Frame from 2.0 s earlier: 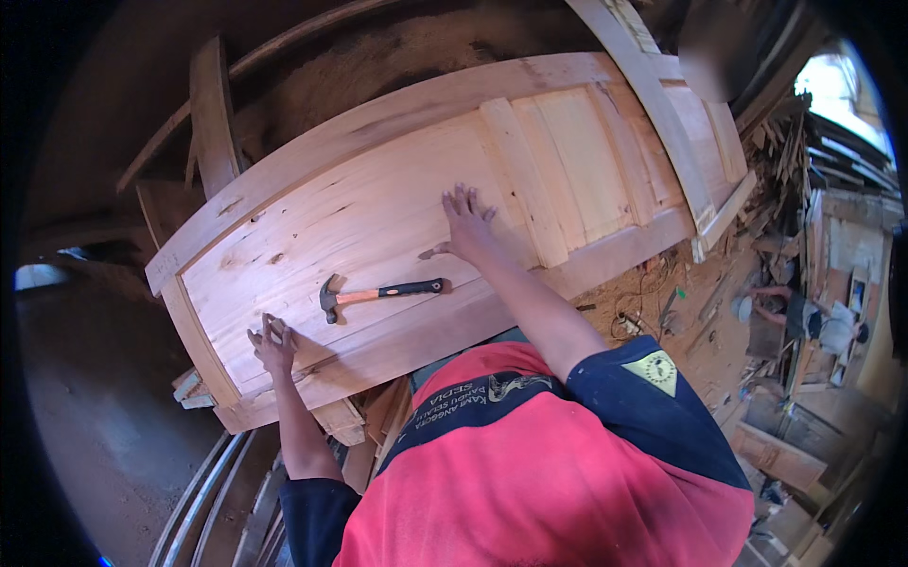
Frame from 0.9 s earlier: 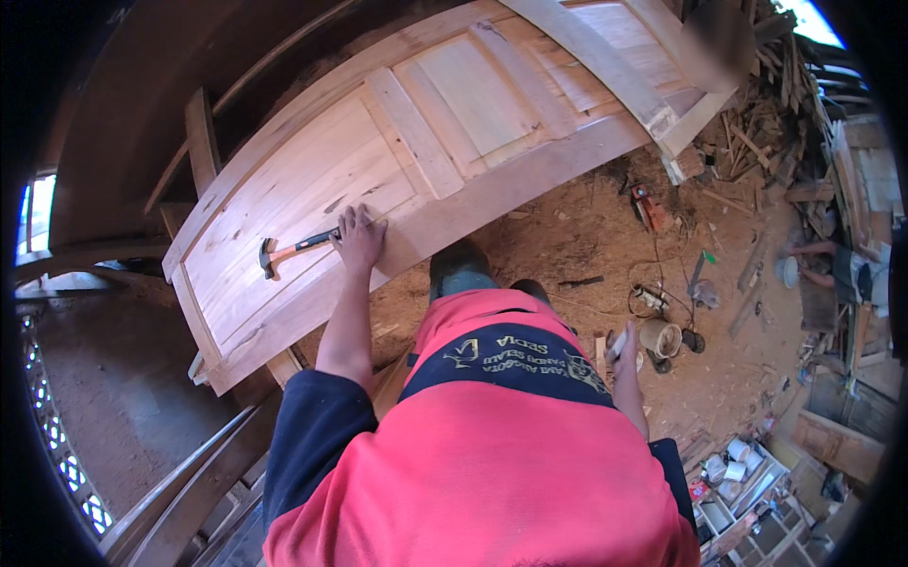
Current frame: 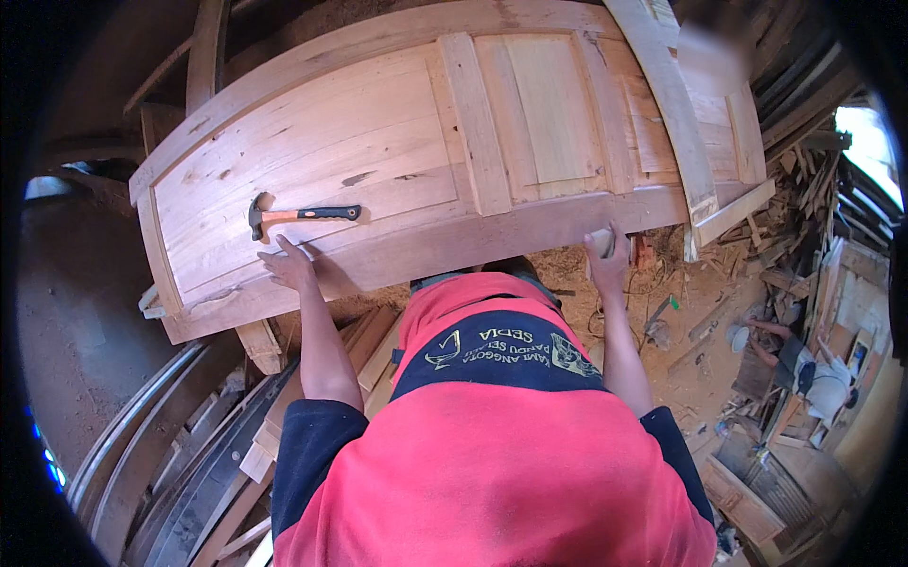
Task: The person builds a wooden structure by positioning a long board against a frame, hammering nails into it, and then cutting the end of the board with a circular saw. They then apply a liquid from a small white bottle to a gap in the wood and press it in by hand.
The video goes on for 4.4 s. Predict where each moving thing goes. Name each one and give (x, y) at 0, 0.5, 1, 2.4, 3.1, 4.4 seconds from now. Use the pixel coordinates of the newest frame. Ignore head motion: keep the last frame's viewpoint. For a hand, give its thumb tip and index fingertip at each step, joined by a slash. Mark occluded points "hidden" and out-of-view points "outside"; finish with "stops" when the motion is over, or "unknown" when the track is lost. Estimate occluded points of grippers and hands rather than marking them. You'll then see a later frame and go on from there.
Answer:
claw hammer with orange and black handle: (298, 214) (298, 214) (300, 212) (582, 154) (587, 161) (523, 270)
small square wooden block: (600, 241) (582, 221) (589, 222) (545, 198) (479, 220) (448, 222)
left hand: (280, 234)/(259, 254) (298, 235)/(272, 253) (343, 197)/(305, 214) (566, 204)/(534, 187) (463, 233)/(458, 205) (440, 254)/(439, 215)
right hand: (588, 236)/(614, 223) (565, 225)/(591, 198) (568, 228)/(594, 199) (576, 159)/(552, 177) (578, 166)/(577, 168) (528, 277)/(534, 261)

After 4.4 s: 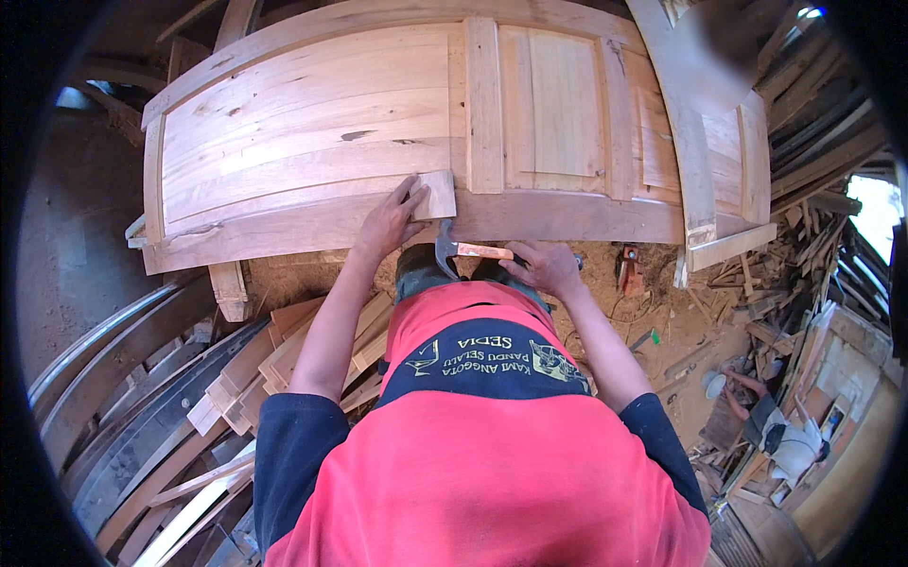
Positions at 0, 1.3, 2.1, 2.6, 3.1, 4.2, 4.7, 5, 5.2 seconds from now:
claw hammer with orange and black handle: (499, 254) (503, 246) (504, 243) (558, 201) (573, 156) (569, 149) (566, 147) (572, 152) (567, 154)
small square wooden block: (433, 196) (432, 194) (433, 194) (405, 179) (360, 110) (338, 116) (356, 147) (370, 145) (370, 150)
left hand: (419, 227)/(426, 187) (407, 224)/(423, 183) (406, 222)/(425, 185) (396, 218)/(394, 176) (377, 140)/(353, 116) (358, 130)/(317, 117) (373, 167)/(338, 141) (407, 181)/(388, 146) (463, 199)/(457, 166)
right hand: (503, 264)/(513, 249) (504, 254)/(519, 244) (505, 252)/(519, 241) (554, 221)/(565, 218) (571, 174)/(586, 172) (569, 165)/(582, 161) (562, 166)/(577, 158) (563, 167)/(574, 160) (566, 186)/(576, 177)

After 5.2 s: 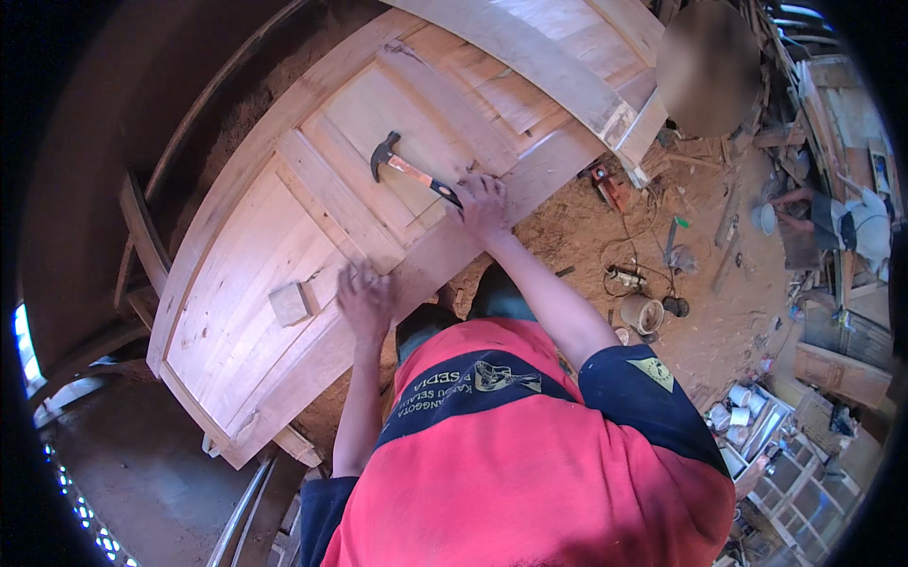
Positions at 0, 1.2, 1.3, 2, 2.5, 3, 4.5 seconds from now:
claw hammer with orange and black handle: (423, 179) (423, 179) (423, 179) (423, 179) (423, 179) hidden (573, 204)
L-shaped wooden guide board: (539, 57) (539, 57) (524, 54) (502, 50) (498, 26) (552, 93) (493, 440)
left hand: (387, 280)/(361, 261) (444, 294)/(438, 301) (446, 277)/(440, 285) (489, 75)/(522, 72) (488, 39)/(509, 38) (567, 31)/(597, 13) (472, 500)/(487, 488)
right hand: (453, 200)/(456, 186) (641, 136)/(640, 140) (627, 131)/(626, 137) (618, 196)/(614, 178) (628, 156)/(638, 116) (739, 156)/(737, 139) (567, 217)/(557, 206)

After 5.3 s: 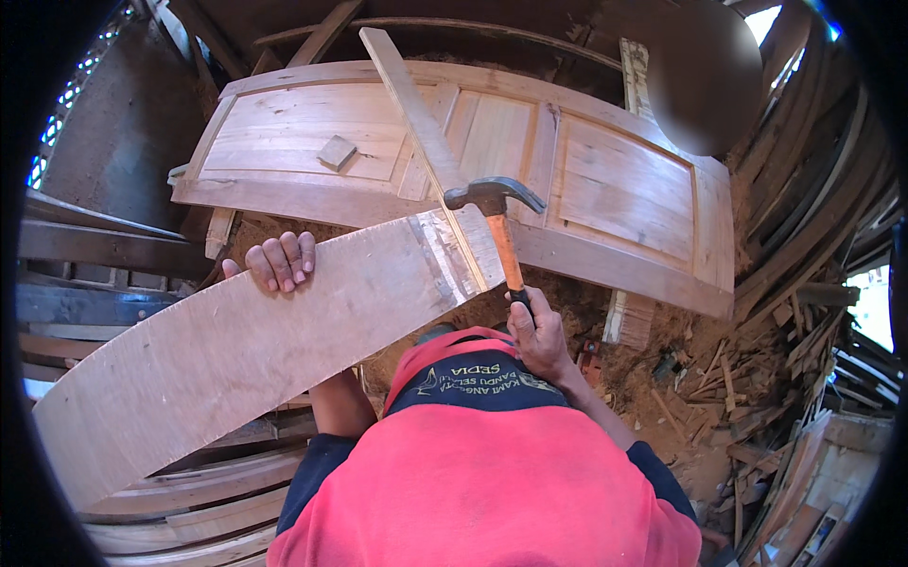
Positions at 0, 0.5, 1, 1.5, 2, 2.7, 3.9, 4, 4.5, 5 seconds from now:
claw hammer with orange and black handle: (508, 262) (475, 257) (322, 268) (303, 250) (510, 181) (528, 219) (546, 205) stops
L-shaped wooden guide board: (263, 337) (216, 358) (167, 379) (151, 367) (172, 353) (333, 260) (751, 277) (751, 268) (751, 262) (752, 258)
left hand: (225, 259)/(271, 296) (242, 250)/(279, 290) (316, 257)/(348, 288) (320, 254)/(359, 277) (288, 252)/(325, 291) (304, 189)/(346, 198) (703, 260)/(695, 244) (703, 244)/(691, 220) (699, 240)/(687, 209) (699, 240)/(687, 210)
right hand: (510, 305)/(506, 296) (499, 297)/(496, 289) (347, 330)/(337, 295) (312, 312)/(306, 280) (512, 233)/(502, 226) (533, 237)/(524, 225) (698, 338)/(691, 344) (706, 325)/(702, 333) (707, 320)/(706, 320) (710, 321)/(703, 321)

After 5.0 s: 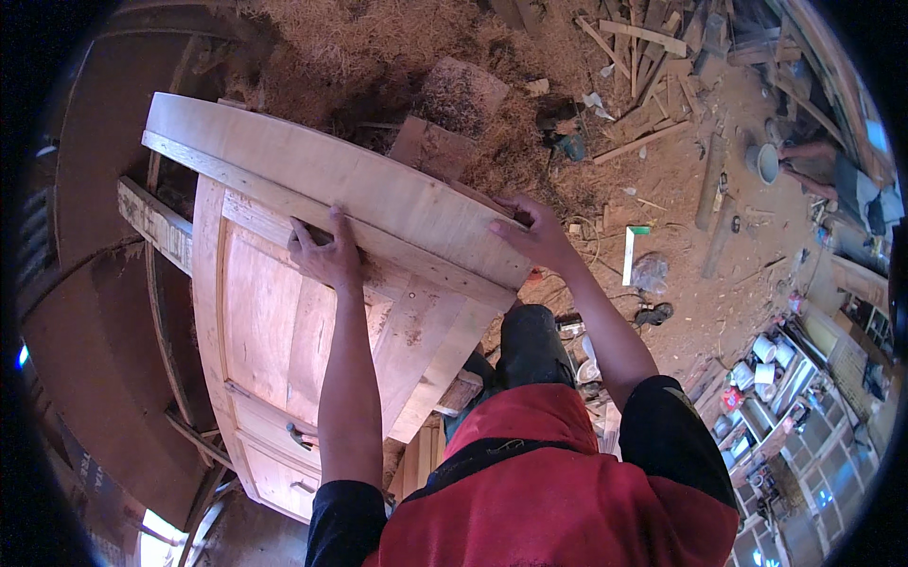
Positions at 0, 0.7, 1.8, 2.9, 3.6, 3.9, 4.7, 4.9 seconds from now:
claw hammer with orange and black handle: (311, 438) (311, 438) (311, 438) (311, 438) (325, 438) (344, 422) (540, 211) (539, 211)
L-shaped wooden guide board: (345, 189) (337, 180) (355, 188) (337, 317) (337, 317) (337, 317) (340, 176) (341, 176)
left hand: (338, 208)/(292, 218) (337, 215)/(292, 223) (333, 211)/(290, 221) (304, 302)/(281, 291) (328, 426)/(334, 426) (377, 421)/(367, 419) (338, 179)/(273, 215) (332, 180)/(274, 212)
right hand: (492, 227)/(495, 208) (492, 235)/(498, 211) (492, 231)/(498, 211) (498, 208)/(527, 170) (574, 288)/(574, 269) (470, 378)/(462, 355) (511, 229)/(532, 218) (509, 230)/(525, 219)

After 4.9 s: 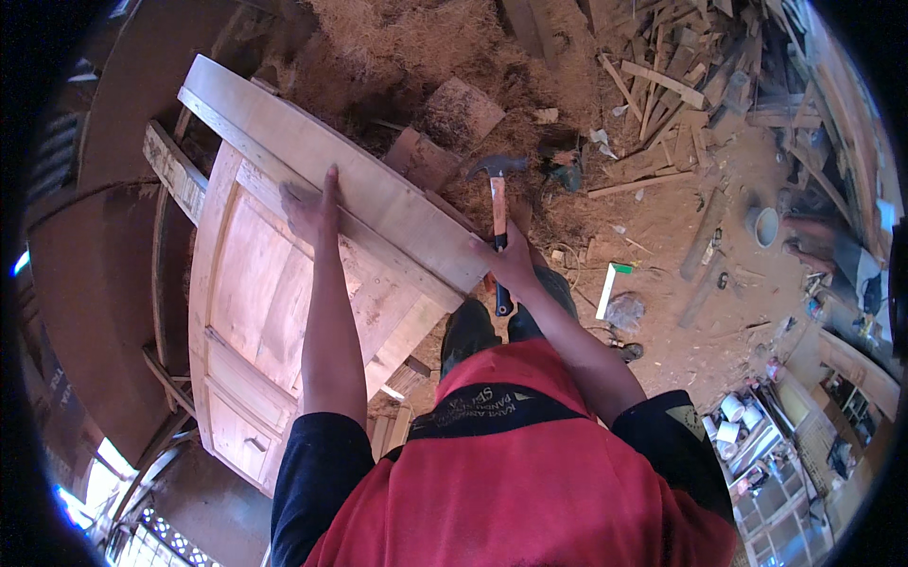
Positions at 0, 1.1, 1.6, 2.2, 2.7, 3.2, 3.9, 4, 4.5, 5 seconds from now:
claw hammer with orange and black handle: (499, 230) (502, 232) (503, 233) (502, 231) (502, 231) (503, 232) (505, 235) (506, 234) (513, 221) (506, 295)
left hand: (332, 171)/(280, 187) (311, 186)/(282, 187) (313, 184)/(283, 186) (317, 185)/(283, 187) (319, 186)/(284, 189) (319, 184)/(283, 187) (389, 152)/(383, 156) stops
right hand: (471, 242)/(489, 235) (475, 245)/(492, 240) (475, 246)/(493, 238) (476, 244)/(492, 239) (477, 244)/(492, 238) (479, 244)/(494, 240) (480, 248)/(497, 244) (481, 247)/(497, 242) (493, 242)/(509, 238) (506, 306)/(510, 288)

